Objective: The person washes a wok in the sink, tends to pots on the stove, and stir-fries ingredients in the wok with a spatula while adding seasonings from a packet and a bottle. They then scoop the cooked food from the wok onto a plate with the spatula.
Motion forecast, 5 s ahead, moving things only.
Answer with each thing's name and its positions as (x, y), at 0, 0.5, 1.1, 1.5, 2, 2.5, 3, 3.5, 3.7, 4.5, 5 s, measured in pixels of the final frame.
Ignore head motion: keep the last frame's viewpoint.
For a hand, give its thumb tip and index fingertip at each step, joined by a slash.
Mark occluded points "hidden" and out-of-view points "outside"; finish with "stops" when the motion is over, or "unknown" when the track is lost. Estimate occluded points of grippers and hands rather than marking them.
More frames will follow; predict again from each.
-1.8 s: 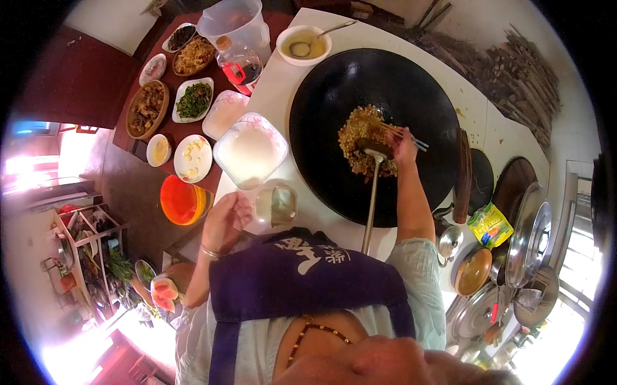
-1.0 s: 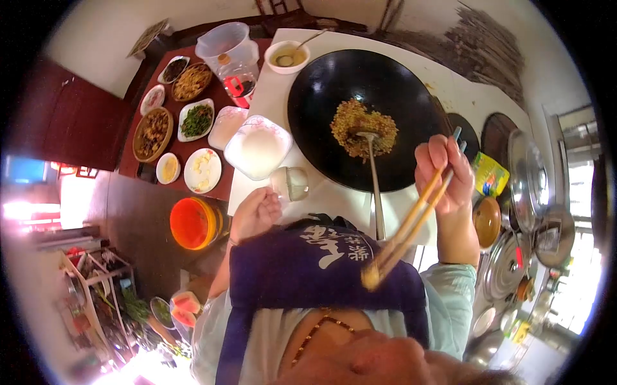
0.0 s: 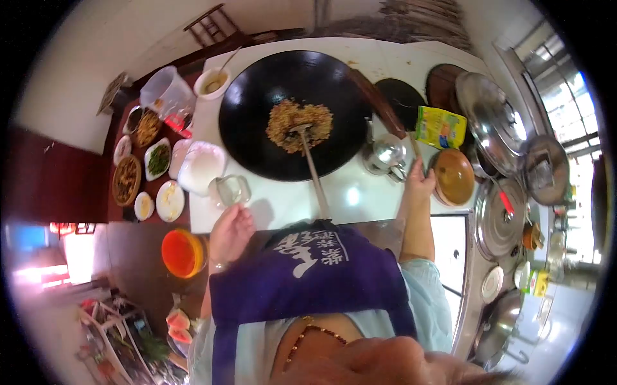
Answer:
wooden chopsticks: (416, 152) (405, 160) stops
long metal spatula: (310, 162) (312, 161) (357, 122) (323, 119) (314, 123) (299, 125) (330, 119) (301, 117) (307, 122) (295, 156) (299, 167)
soy sauce bottle with red handle: (176, 116) (176, 116) (176, 116) (176, 116) (176, 116) (176, 116) (176, 116) (176, 116) (176, 117) (163, 110) (193, 126)
small gold bottle cap: (158, 104) (158, 104) (158, 104) (158, 104) (158, 104) (158, 104) (158, 104) (163, 104) (160, 105) (140, 73) (201, 79)
diced stir-fried food: (299, 124) (299, 124) (299, 124) (288, 123) (280, 111) (279, 111) (280, 108) (264, 108) (263, 108) (283, 120) (283, 120)
left hand: (234, 206)/(240, 208) (206, 205)/(212, 205) (158, 175)/(161, 174) (161, 150)/(163, 150) (174, 175)/(173, 176) (184, 181)/(179, 183) (172, 134)/(166, 137) (177, 114)/(177, 121) (173, 116)/(175, 121) (148, 105)/(155, 108) (198, 115)/(196, 114)
right hand: (433, 168)/(424, 160) (329, 199)/(322, 196) (329, 101)/(339, 107) (314, 106)/(319, 113) (315, 108)/(312, 117) (307, 112)/(303, 120) (317, 115)/(319, 119) (292, 124)/(294, 123) (286, 139)/(284, 137) (284, 165)/(278, 156) (197, 72)/(218, 69)

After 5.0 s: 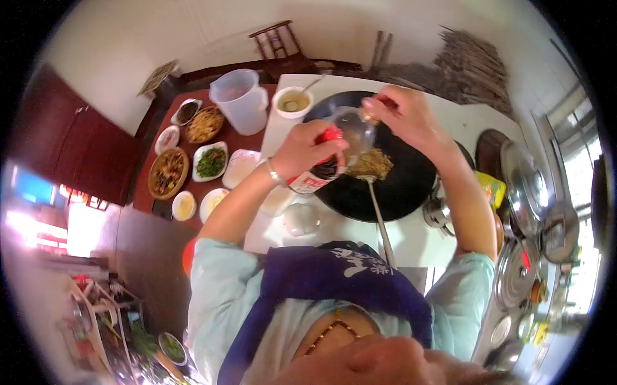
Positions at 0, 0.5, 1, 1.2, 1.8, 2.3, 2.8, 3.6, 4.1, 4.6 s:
long metal spatula: (377, 210) (377, 210) (377, 210) (377, 210) (377, 210) (378, 211) (412, 185) stops
soy sauce bottle with red handle: (330, 152) (322, 158) (321, 155) (322, 154) (312, 159) (307, 154) stops
small gold bottle cap: (371, 114) (378, 121) (376, 123) (371, 126) (397, 198) (407, 235) stops
left hand: (343, 144)/(335, 141) (344, 153)/(330, 146) (337, 148)/(330, 146) (334, 148)/(327, 144) (324, 150)/(316, 149) (324, 143)/(313, 142) (331, 145)/(317, 143) (337, 151)/(318, 144) stops
right hand: (369, 105)/(378, 108) (366, 117)/(377, 114) (369, 124)/(372, 111) (372, 130)/(370, 112) (408, 212)/(408, 204) (389, 245)/(384, 240) (433, 207)/(424, 207) (451, 216)/(436, 216) (448, 214)/(434, 216) (445, 214)/(433, 215)

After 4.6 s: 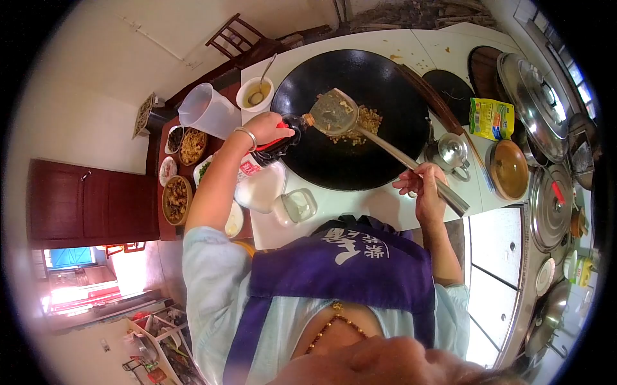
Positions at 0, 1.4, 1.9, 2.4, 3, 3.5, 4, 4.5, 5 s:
long metal spatula: (382, 143) (379, 128) (373, 121) (377, 132) (350, 119) (333, 118) (326, 115) (368, 140) (388, 134)
soy sauce bottle with red handle: (270, 145) (257, 120) (219, 115) (230, 118) (202, 132) (219, 133) stops
diced stir-fried food: (359, 127) (359, 127) (333, 118) (322, 119) (312, 112) (316, 111) (323, 110) (325, 122) (323, 116)
left hand: (292, 133)/(276, 129) (255, 98)/(253, 106) (206, 108)/(211, 114) (217, 116)/(223, 120) (192, 130)/(198, 134) (211, 131)/(213, 133) (219, 131)/(220, 138) (233, 196)/(228, 196) (253, 204)/(257, 206)
right hand: (431, 167)/(417, 170) (389, 155)/(391, 154) (378, 117)/(379, 121) (383, 113)/(388, 122) (366, 110)/(369, 115) (362, 109)/(360, 117) (353, 113)/(352, 118) (366, 115)/(376, 124) (389, 127)/(391, 130)

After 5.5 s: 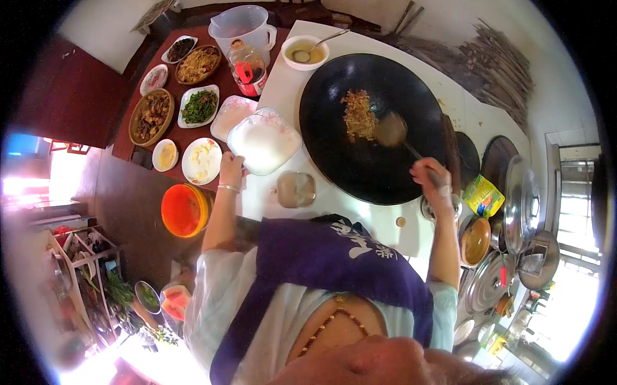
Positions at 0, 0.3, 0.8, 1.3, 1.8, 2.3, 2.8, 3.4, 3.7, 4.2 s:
long metal spatula: (411, 150) (409, 169) (397, 156) (392, 149) (408, 135) (410, 128) (383, 92) (360, 119) (397, 111) (415, 179)
white square dish with pink flowers: (263, 141) (252, 138) (254, 126) (256, 115) (291, 109) (329, 112) (325, 118) (303, 112) (297, 113) (273, 115)
diced stir-fried food: (359, 115) (359, 117) (363, 118) (367, 111) (377, 99) (344, 119) (312, 124) (299, 114) (294, 115) (272, 116)
left hand: (242, 158)/(240, 158) (233, 156)/(229, 157) (229, 140)/(223, 131) (228, 124)/(230, 120) (266, 111)/(271, 111) (297, 108)/(305, 110) (287, 117)/(298, 117) (268, 117)/(280, 114) (263, 118)/(275, 117) (244, 121)/(255, 116)
right hand: (421, 165)/(420, 164) (437, 174)/(432, 177) (427, 175)/(416, 174) (419, 169)/(410, 169) (450, 173)/(440, 171) (503, 132)/(481, 137) (450, 36)/(443, 72) (437, 163)/(431, 156) (499, 143)/(480, 149) (460, 179)/(447, 183)

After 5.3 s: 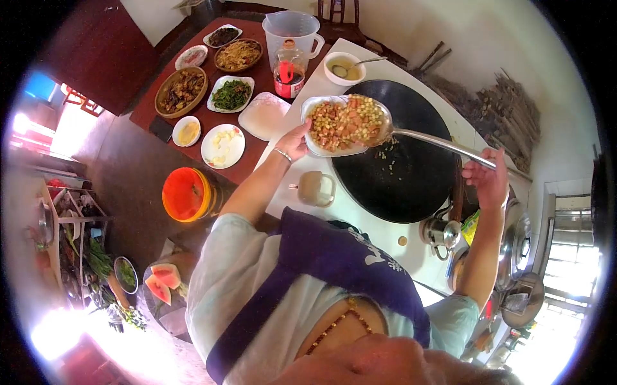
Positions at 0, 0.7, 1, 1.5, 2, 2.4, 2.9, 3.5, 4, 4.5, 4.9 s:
long metal spatula: (424, 139) (394, 134) (408, 127) (431, 195) (424, 136) (424, 158) (407, 170) (424, 134) (394, 130) (372, 153) (374, 148)
white square dish with pink flowers: (335, 126) (333, 126) (329, 125) (308, 126) (301, 125) (306, 126) (311, 126) (321, 123) (321, 128) (315, 128) (307, 133)
diced stir-fried food: (342, 124) (332, 126) (328, 125) (307, 126) (301, 125) (306, 126) (311, 126) (321, 123) (321, 128) (315, 128) (306, 133)
left hand: (307, 119)/(316, 122) (300, 121)/(310, 122) (296, 122)/(307, 122) (280, 125)/(290, 122) (275, 123)/(286, 120) (279, 124)/(292, 121) (287, 122)/(297, 121) (297, 119)/(306, 118) (291, 124)/(304, 122) (285, 126)/(296, 124) (281, 132)/(291, 130)
right hand: (501, 149)/(482, 154) (440, 187)/(442, 177) (486, 175)/(470, 173) (468, 194)/(455, 198) (427, 139)/(425, 141) (430, 172)/(430, 170) (432, 193)/(425, 192) (474, 174)/(461, 171) (456, 165)/(446, 169) (403, 228)/(413, 228) (427, 203)/(420, 202)

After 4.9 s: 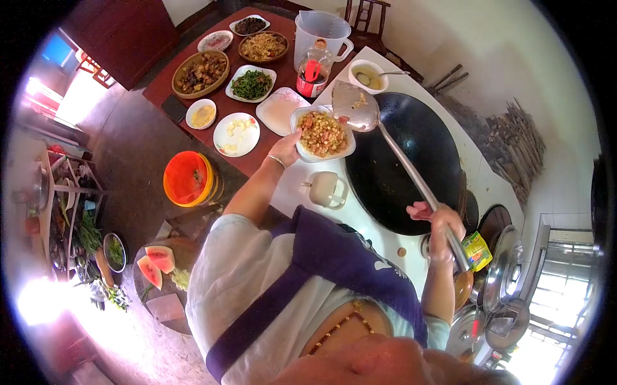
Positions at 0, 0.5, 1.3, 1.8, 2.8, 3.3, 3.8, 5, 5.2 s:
long metal spatula: (398, 156) (426, 202) (426, 211) (421, 157) (368, 186) (385, 177) (373, 177) (417, 191) (417, 201)
left hand: (299, 129)/(309, 128) (294, 133)/(303, 133) (294, 147)/(296, 152) (291, 153)/(292, 157) (388, 214)/(387, 211) (378, 208)/(384, 205) (349, 189)/(376, 194) (333, 212)/(339, 219) (289, 171)/(289, 180)
right hand: (442, 214)/(434, 213) (463, 220)/(452, 220) (453, 224)/(442, 223) (441, 192)/(435, 188) (378, 246)/(378, 239) (393, 260)/(403, 230) (389, 252)/(394, 228) (417, 241)/(424, 220) (420, 246)/(423, 227)

